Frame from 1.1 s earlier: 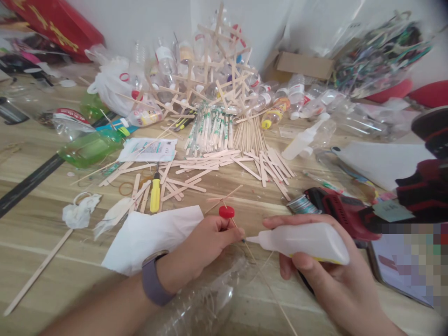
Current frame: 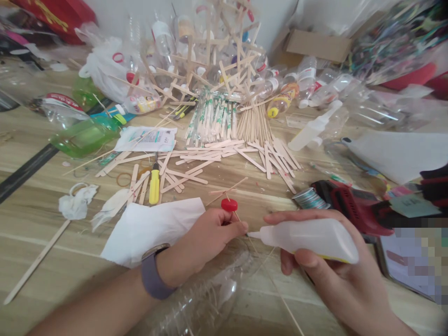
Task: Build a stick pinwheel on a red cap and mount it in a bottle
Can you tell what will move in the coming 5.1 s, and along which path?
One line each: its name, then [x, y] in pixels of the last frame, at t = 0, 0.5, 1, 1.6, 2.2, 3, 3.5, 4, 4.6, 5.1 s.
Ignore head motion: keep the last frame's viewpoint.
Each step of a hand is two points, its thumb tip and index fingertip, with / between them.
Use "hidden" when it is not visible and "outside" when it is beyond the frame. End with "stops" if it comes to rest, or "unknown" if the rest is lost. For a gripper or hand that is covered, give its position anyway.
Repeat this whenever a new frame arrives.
white glue bottle with yellow label: [308, 239] [310, 239] [311, 230] [325, 233] [345, 240] [364, 257] [335, 247] [312, 237] [331, 245] [335, 246]
stick pinwheel with red cap: [229, 205] [229, 205] [229, 205] [230, 204] [231, 198] [232, 198] [229, 199] [228, 201] [230, 196] [228, 195]
left hand: [250, 224]/[237, 236] [251, 224]/[235, 235] [251, 222]/[237, 234] [254, 224]/[241, 238] [260, 223]/[246, 238] [262, 229]/[253, 241] [255, 225]/[248, 239] stops
right hand: [295, 249]/[292, 222] [297, 249]/[294, 222] [300, 235]/[295, 216] [316, 235]/[309, 216] [344, 252]/[327, 220] [356, 266]/[336, 226] [324, 261]/[318, 223] [292, 250]/[294, 221] [313, 262]/[311, 223] [310, 255]/[310, 218]

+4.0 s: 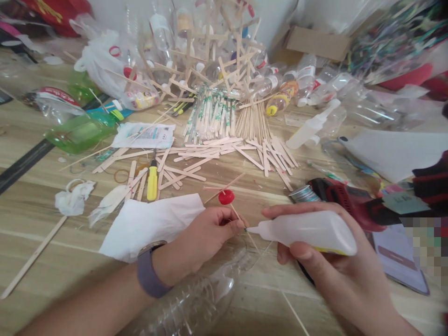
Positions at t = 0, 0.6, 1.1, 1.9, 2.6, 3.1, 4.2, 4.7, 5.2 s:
white glue bottle with yellow label: [307, 231] [324, 239] [329, 239] [360, 236] [331, 244] [327, 237] [329, 239] [328, 240] [339, 244]
right hand: [287, 244]/[290, 216] [307, 255]/[306, 218] [305, 248]/[305, 213] [327, 237]/[331, 208] [291, 264]/[298, 217] [290, 252]/[294, 214] [294, 262]/[301, 215] [295, 250]/[301, 214] [308, 252]/[309, 216]

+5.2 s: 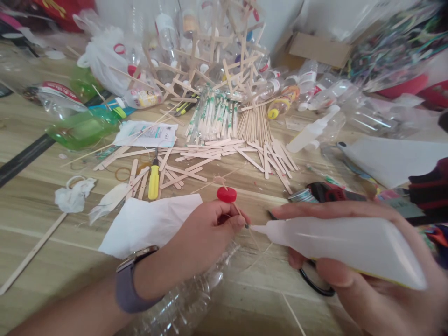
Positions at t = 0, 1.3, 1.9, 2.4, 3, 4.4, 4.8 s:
white glue bottle with yellow label: [343, 245] [321, 234] [316, 230] [321, 231] [351, 241] [344, 200] [313, 204]
left hand: [248, 219]/[249, 232] [247, 219]/[246, 233] [246, 218]/[242, 233] [248, 216]/[244, 231] [249, 218]/[244, 233] [247, 212]/[244, 223] [245, 210]/[240, 221]
right hand: [313, 253]/[313, 218] [288, 255]/[293, 214] [284, 248]/[289, 212] [286, 244]/[292, 208] [308, 250]/[318, 211] [297, 232]/[298, 198] [309, 215]/[292, 192]

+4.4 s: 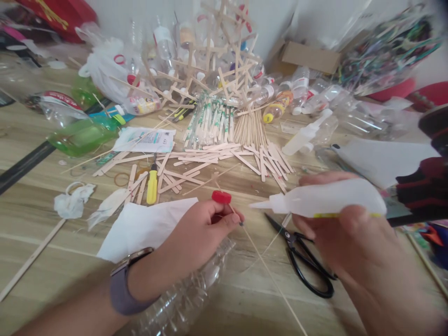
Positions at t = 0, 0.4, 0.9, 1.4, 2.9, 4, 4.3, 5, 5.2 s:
white glue bottle with yellow label: [328, 201] [304, 206] [251, 189] stops
left hand: [243, 215]/[241, 225] [241, 212]/[237, 224] [239, 212]/[236, 223] [239, 211]/[237, 223] [241, 216]/[236, 223] [241, 216]/[236, 228] [241, 218]/[236, 228] [239, 206]/[235, 230] [239, 209]/[237, 234]
right hand: [288, 232]/[290, 200] [301, 216]/[286, 194] [239, 196]/[239, 185] [266, 231]/[257, 231] [237, 238]/[245, 260] [235, 245]/[248, 265] [234, 248]/[250, 270] [239, 238]/[241, 248] [238, 233]/[239, 238]

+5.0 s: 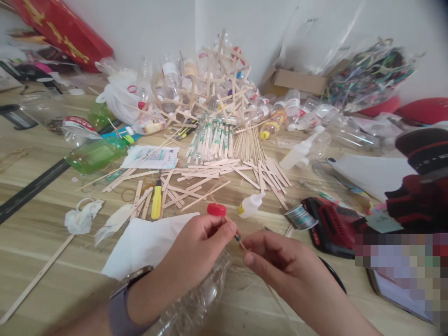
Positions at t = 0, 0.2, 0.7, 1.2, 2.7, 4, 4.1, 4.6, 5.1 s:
stick pinwheel with red cap: [217, 210] [218, 212] [220, 213] [219, 214] [224, 211] [223, 212] [223, 212] [226, 213] [227, 213]
left hand: [238, 221]/[235, 245] [238, 224]/[237, 249] [239, 231]/[238, 250] [240, 228]/[231, 254] [247, 241]/[247, 252] [242, 237]/[238, 241] [241, 238]/[237, 242] [244, 237]/[238, 243] [246, 236]/[238, 244]
right hand: [239, 253]/[242, 264] [238, 248]/[239, 253] [240, 246]/[250, 261] [237, 240]/[247, 256] [241, 233]/[258, 257] [240, 240]/[248, 271] [240, 239]/[248, 270] [241, 240]/[251, 273] [240, 240]/[252, 273]

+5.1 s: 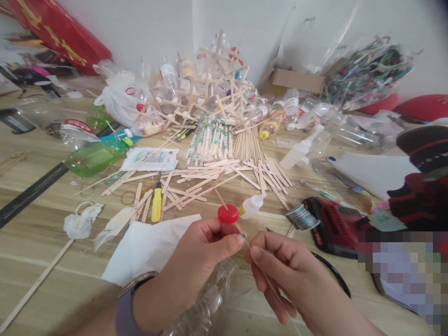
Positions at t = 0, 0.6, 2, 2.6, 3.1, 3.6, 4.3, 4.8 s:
stick pinwheel with red cap: [228, 215] [231, 221] [233, 221] [233, 224] [233, 223] [226, 221] [228, 228] [227, 229]
left hand: [248, 239]/[240, 246] [249, 242]/[238, 249] [242, 243]/[233, 251] [255, 246]/[240, 248] [253, 244]/[244, 243] [243, 251]/[234, 253] [247, 247]/[231, 244] [250, 246]/[232, 249]
right hand: [242, 243]/[254, 276] [239, 248]/[256, 274] [242, 244]/[258, 274] [245, 251]/[259, 276] [244, 247]/[253, 273] [249, 245]/[245, 253] [249, 251]/[240, 260] [247, 249]/[246, 264]

